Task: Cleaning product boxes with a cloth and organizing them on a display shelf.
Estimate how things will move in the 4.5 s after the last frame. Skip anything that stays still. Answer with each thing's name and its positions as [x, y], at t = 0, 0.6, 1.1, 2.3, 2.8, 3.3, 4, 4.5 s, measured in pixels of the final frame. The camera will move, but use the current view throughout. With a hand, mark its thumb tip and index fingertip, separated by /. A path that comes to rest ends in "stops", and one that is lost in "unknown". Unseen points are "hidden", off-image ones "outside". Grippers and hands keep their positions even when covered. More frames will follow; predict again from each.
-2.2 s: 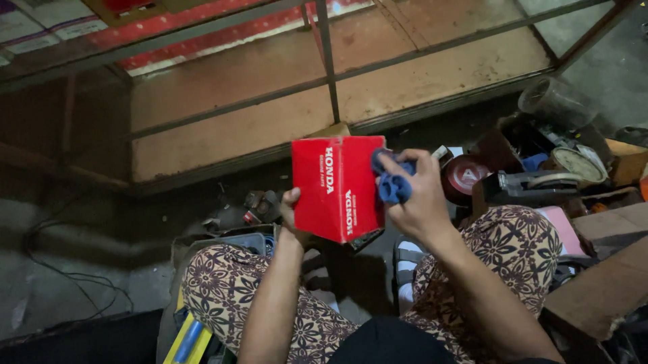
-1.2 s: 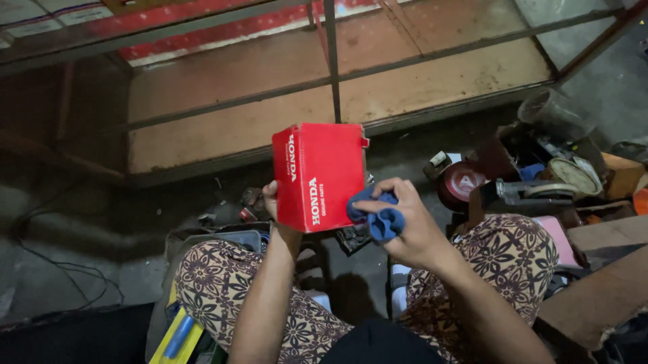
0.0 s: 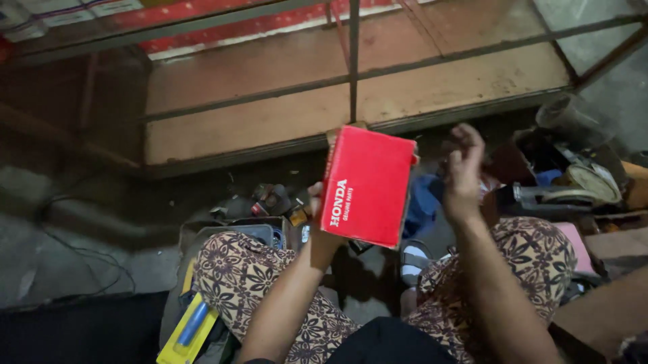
red Honda parts box: [367, 187] [391, 222] [402, 191] outside outside outside outside outside
blue cleaning cloth: [423, 205] [429, 282] [411, 281] [399, 209] [400, 195] [406, 201] [399, 203] [360, 200]
left hand: [283, 219]/[316, 209] [338, 218]/[378, 213] [368, 209]/[411, 216] [352, 197]/[371, 190] [358, 190]/[374, 185] [365, 193]/[379, 188] [355, 198]/[371, 192] [306, 190]/[323, 176]
right hand: [445, 159]/[451, 130] [437, 254]/[403, 165] [434, 224]/[444, 159] outside outside outside outside [406, 159]/[408, 125]

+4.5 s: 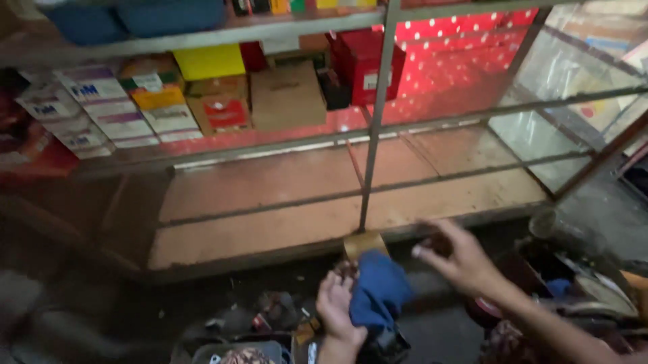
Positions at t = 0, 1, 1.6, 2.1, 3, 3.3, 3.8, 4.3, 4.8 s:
blue cleaning cloth: [380, 290] [463, 232] [443, 231] [431, 220] [409, 243] [400, 253] [404, 251] [418, 245] [424, 240]
tan cardboard box with dark label: [366, 250] [366, 250] [366, 250] [366, 250] [366, 250] [380, 265] [379, 255] [392, 250] [414, 243]
left hand: [330, 278]/[346, 266] outside outside outside [340, 268]/[337, 283] [363, 268]/[348, 280] [358, 265]/[348, 263] [337, 256]/[353, 258] [337, 279]/[354, 247]
right hand: [420, 252]/[420, 223] [464, 238]/[477, 216] [442, 239]/[455, 218] [433, 231]/[438, 212] [397, 243]/[414, 234] [387, 254]/[406, 244] [406, 243]/[415, 240] [406, 241]/[423, 227] [416, 248]/[417, 233]

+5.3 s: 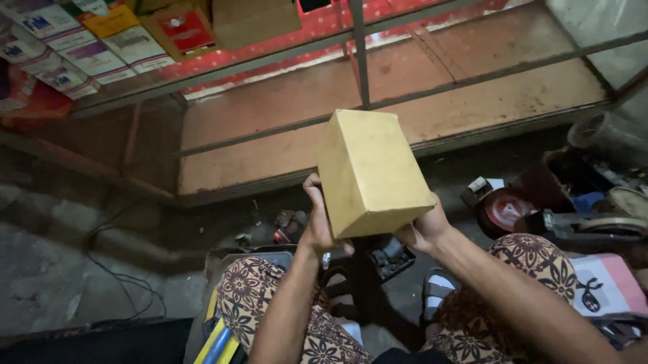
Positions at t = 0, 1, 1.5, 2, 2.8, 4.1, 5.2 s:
blue cleaning cloth: [409, 168] [403, 184] [430, 142] [374, 177] [391, 158] [364, 186] [385, 167]
tan cardboard box with dark label: [373, 173] [330, 168] [355, 185] [346, 199] [361, 197] [346, 194] [377, 207]
left hand: [359, 259]/[328, 177] [290, 177]/[331, 153] [315, 181]/[357, 165] [317, 191]/[350, 178] [328, 189]/[357, 178] [322, 185]/[357, 173] [342, 188]/[376, 182]
right hand: [404, 181]/[387, 174] [400, 169]/[406, 161] [412, 143]/[430, 132] [375, 188]/[367, 164] [388, 167]/[391, 148] [362, 196]/[363, 178] [377, 178]/[378, 164]

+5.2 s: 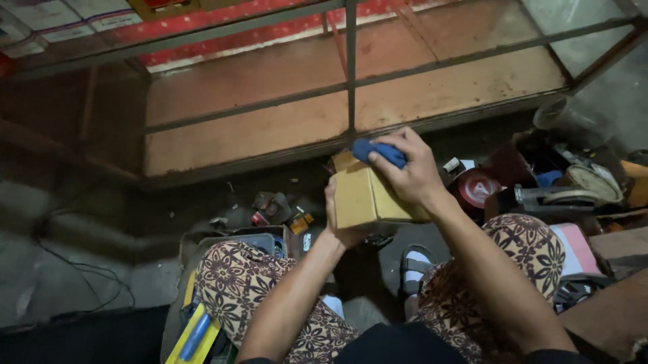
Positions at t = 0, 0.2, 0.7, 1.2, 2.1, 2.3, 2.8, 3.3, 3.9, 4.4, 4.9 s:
blue cleaning cloth: [378, 153] [365, 183] [371, 157] [381, 157] [400, 182] [403, 172] [408, 155] [383, 164] [390, 164] [397, 173] [394, 167]
tan cardboard box with dark label: [373, 194] [352, 187] [360, 196] [360, 196] [328, 171] [338, 175] [332, 166] [331, 171] [332, 174] [341, 184] [343, 191]
left hand: [327, 175]/[362, 169] [317, 173]/[355, 164] [321, 179]/[353, 170] [315, 176]/[346, 170] [286, 163]/[319, 153] [287, 160]/[324, 151] [286, 162]/[321, 149] [287, 182]/[313, 161] [282, 186]/[305, 161] [288, 179]/[311, 168] [291, 178]/[325, 160]
right hand: [370, 164]/[371, 149] [358, 196]/[358, 182] [366, 160]/[367, 143] [374, 165]/[375, 149] [393, 179]/[390, 164] [399, 166]/[394, 151] [402, 151]/[407, 135] [377, 171]/[379, 154] [380, 170]/[386, 154] [385, 160]/[390, 146] [382, 164]/[387, 150]

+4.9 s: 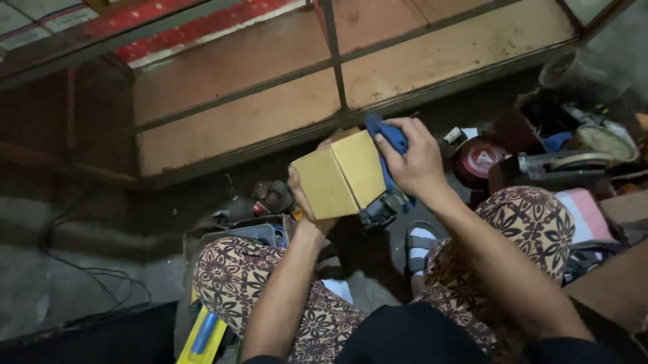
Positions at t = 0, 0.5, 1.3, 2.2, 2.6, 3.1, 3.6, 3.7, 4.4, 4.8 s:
blue cleaning cloth: [389, 147] [378, 144] [372, 155] [370, 170] [352, 194] [345, 199] [341, 205] [338, 210] [368, 181] [384, 172]
tan cardboard box with dark label: [338, 175] [342, 181] [341, 189] [337, 172] [348, 173] [352, 174] [347, 176] [342, 171] [334, 172] [328, 171]
left hand: [283, 165]/[318, 143] [295, 165]/[327, 151] [297, 168]/[330, 157] [285, 170]/[315, 168] [288, 170]/[316, 173] [294, 163]/[324, 165] [291, 169]/[325, 152] [287, 171]/[321, 153] [272, 162]/[321, 147] [269, 162]/[316, 144]
right hand: [376, 144]/[380, 128] [365, 152]/[369, 135] [364, 163]/[365, 146] [365, 184]/[364, 163] [341, 203]/[340, 184] [335, 209]/[333, 190] [330, 216]/[328, 196] [334, 225]/[329, 205] [368, 172]/[371, 152] [379, 156]/[382, 140]

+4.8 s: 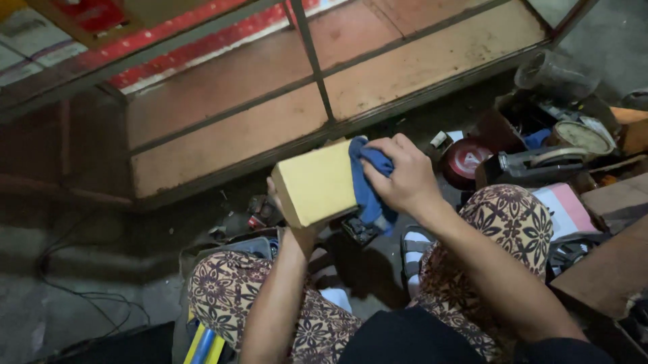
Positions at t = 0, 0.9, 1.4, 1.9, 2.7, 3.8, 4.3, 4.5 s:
blue cleaning cloth: [372, 180] [381, 147] [381, 154] [364, 162] [325, 200] [324, 205] [381, 148] [381, 158]
tan cardboard box with dark label: [319, 183] [316, 160] [326, 160] [317, 162] [336, 161] [325, 163] [316, 161] [319, 162]
left hand: [260, 178]/[306, 157] [265, 180]/[304, 152] [274, 190]/[310, 158] [275, 190]/[305, 160] [287, 177]/[321, 164] [282, 185]/[309, 153] [268, 185]/[303, 153] [270, 185]/[301, 156]
right hand: [366, 165]/[367, 150] [379, 139]/[379, 122] [360, 171]/[370, 148] [352, 160]/[355, 144] [318, 221]/[308, 205] [327, 225]/[316, 201] [372, 148]/[376, 132] [370, 152]/[373, 137]

